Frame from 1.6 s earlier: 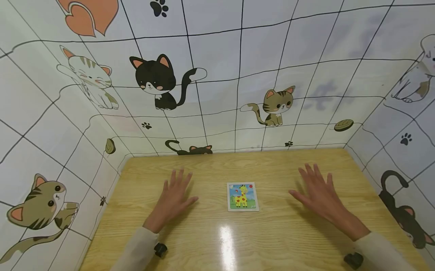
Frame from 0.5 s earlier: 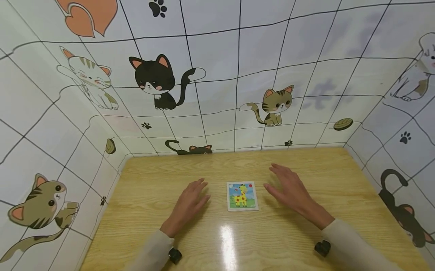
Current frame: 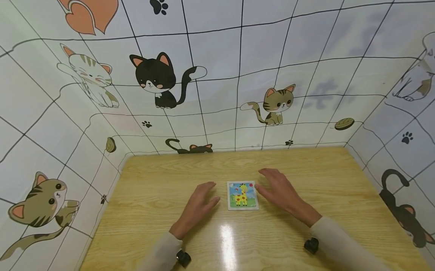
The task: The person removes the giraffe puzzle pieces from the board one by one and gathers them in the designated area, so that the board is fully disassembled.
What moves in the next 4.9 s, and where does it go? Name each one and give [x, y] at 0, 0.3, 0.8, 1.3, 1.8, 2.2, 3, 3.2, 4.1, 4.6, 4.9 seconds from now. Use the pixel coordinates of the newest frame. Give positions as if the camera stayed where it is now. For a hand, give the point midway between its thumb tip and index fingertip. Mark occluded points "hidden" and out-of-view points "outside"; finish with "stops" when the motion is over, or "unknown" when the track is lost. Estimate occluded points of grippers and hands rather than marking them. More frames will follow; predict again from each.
left hand: [220, 191] [225, 193] [232, 197] stops
right hand: [260, 179] [254, 182] [244, 187] [239, 188] stops

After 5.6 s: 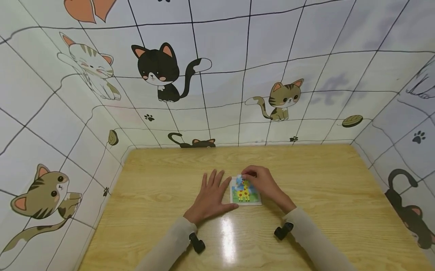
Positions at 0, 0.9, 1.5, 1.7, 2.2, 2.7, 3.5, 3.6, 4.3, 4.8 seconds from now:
blue and white sky corner puzzle piece: [239, 181] [266, 179] stops
right hand: [245, 176] [271, 175] [271, 174] [270, 174] [270, 173] [270, 174] [251, 182] [249, 183] [246, 185] [245, 185]

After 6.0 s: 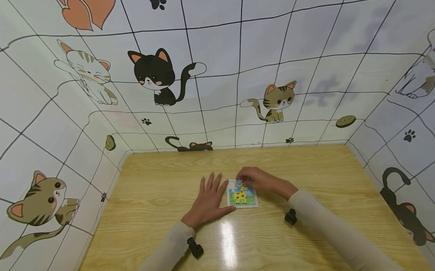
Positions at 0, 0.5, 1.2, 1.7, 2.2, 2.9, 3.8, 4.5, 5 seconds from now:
giraffe head puzzle piece: [241, 183] [243, 181] [264, 175] [275, 176] [274, 177] [272, 176] [272, 177] [273, 177] hidden
right hand: [242, 183] [247, 179] [268, 172] [279, 174] [278, 175] [277, 174] [277, 176] [277, 173] [258, 183]

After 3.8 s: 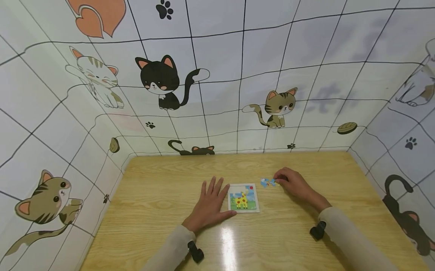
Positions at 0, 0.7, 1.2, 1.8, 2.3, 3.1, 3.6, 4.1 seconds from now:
blue corner puzzle piece with red dot: [251, 189] [251, 189] [251, 189] [251, 189] [251, 189] [250, 188] [250, 186] [264, 179]
right hand: [279, 180] [278, 178] [259, 188] [255, 191] [254, 192] [254, 189] [255, 185] [268, 178]

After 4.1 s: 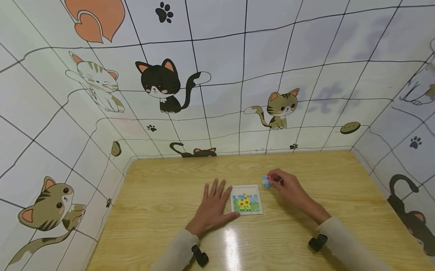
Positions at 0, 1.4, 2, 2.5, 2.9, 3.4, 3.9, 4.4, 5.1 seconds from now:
blue corner puzzle piece with red dot: [267, 181] [291, 183] stops
right hand: [271, 180] [296, 182] [294, 181] [294, 183] [294, 183] [289, 179] [267, 188] [253, 192] [242, 199]

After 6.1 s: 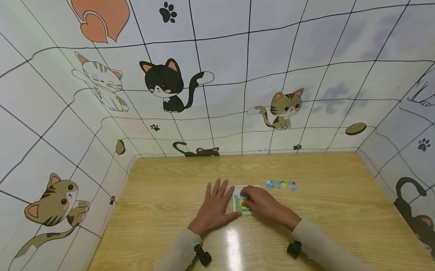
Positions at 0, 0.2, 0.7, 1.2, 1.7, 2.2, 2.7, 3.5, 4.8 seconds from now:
blue, green and yellow edge puzzle piece: [239, 199] [239, 199] [240, 199] [252, 192] [266, 191] [271, 195] [271, 194] [271, 193] hidden
right hand: [243, 200] [244, 200] [246, 198] [258, 191] [271, 191] [276, 194] [276, 192] [276, 192] [263, 196]

